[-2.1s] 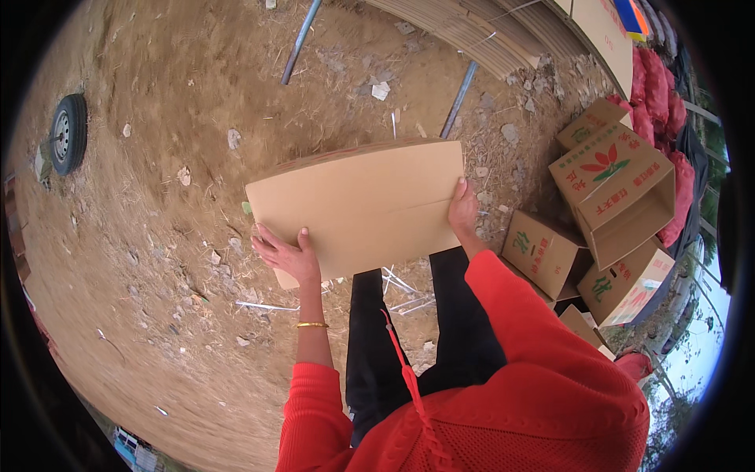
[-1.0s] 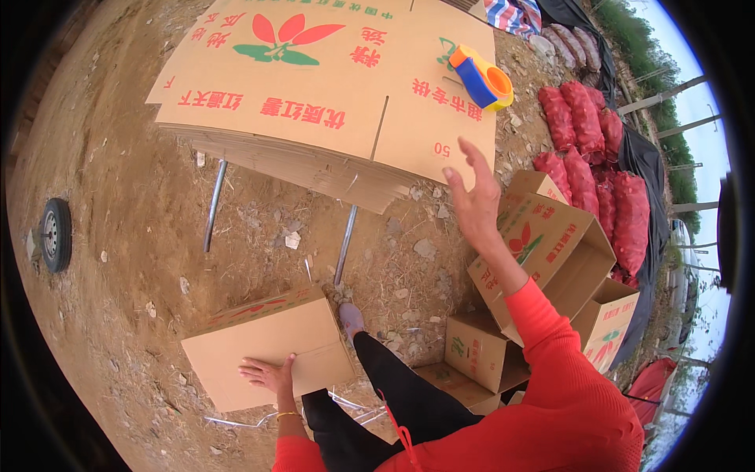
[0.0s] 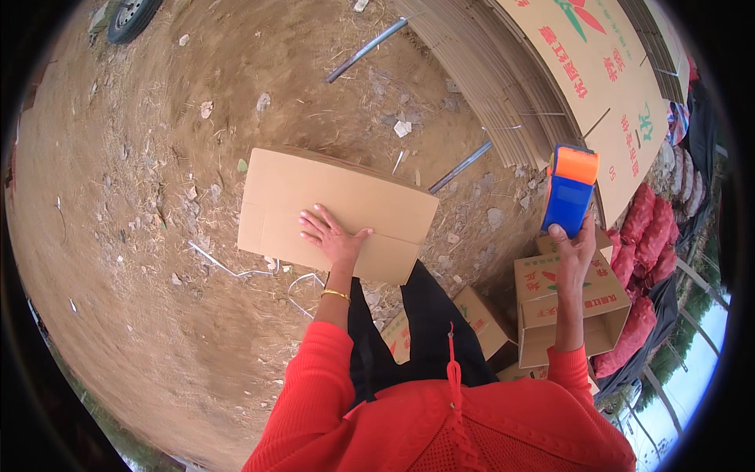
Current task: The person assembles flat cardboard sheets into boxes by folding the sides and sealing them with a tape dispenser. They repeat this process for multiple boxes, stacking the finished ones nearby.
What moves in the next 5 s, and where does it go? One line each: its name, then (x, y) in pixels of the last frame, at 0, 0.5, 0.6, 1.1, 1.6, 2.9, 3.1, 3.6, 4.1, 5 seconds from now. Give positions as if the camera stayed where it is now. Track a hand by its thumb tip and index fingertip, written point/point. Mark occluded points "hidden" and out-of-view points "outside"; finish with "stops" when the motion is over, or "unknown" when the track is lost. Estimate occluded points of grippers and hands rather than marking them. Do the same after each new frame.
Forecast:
brown cardboard box: (335, 216) (334, 208) (332, 206) (320, 202) (314, 205) (284, 205) stops
blue and orange tape dispenser: (570, 189) (476, 206) (452, 201) (350, 204) (327, 211) (284, 236) (289, 235) (313, 235) (313, 231) (328, 232)
left hand: (370, 232)/(314, 205) (384, 228)/(333, 204) (385, 228)/(336, 203) (387, 231)/(344, 202) (366, 241)/(342, 210) (267, 216)/(272, 217) (262, 210)/(265, 210) (235, 171)/(236, 173) (256, 172)/(256, 174) (279, 174)/(274, 171)
right hand: (557, 222)/(571, 209) (470, 249)/(487, 235) (452, 245)/(468, 230) (371, 239)/(380, 217) (348, 243)/(356, 223) (293, 264)/(311, 245) (299, 263)/(316, 245) (324, 258)/(339, 246) (321, 253)/(338, 242) (339, 256)/(349, 241)

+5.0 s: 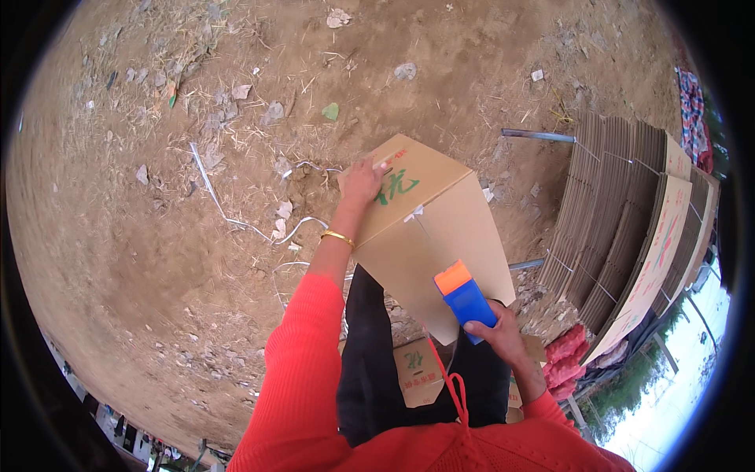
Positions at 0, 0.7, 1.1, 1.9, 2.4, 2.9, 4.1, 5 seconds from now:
brown cardboard box: (429, 230) (436, 235) (436, 242) (447, 263) (492, 298) (482, 286) (498, 292) (515, 299)
blue and orange tape dispenser: (465, 299) (459, 290) (462, 296) (453, 289) (466, 318) (460, 314) (463, 325) (444, 293)
left hand: (392, 170)/(376, 155) (438, 218)/(410, 184) (436, 215)/(410, 181) (444, 238)/(441, 196) (433, 226)/(432, 185) (452, 267)/(455, 237) (452, 297)/(461, 272) unknown
right hand: (466, 327)/(470, 311) (461, 310)/(464, 304) (463, 312)/(468, 306) (452, 292)/(462, 300) (469, 324)/(473, 322) (461, 319)/(468, 320) (464, 332)/(466, 322) (443, 299)/(444, 297)

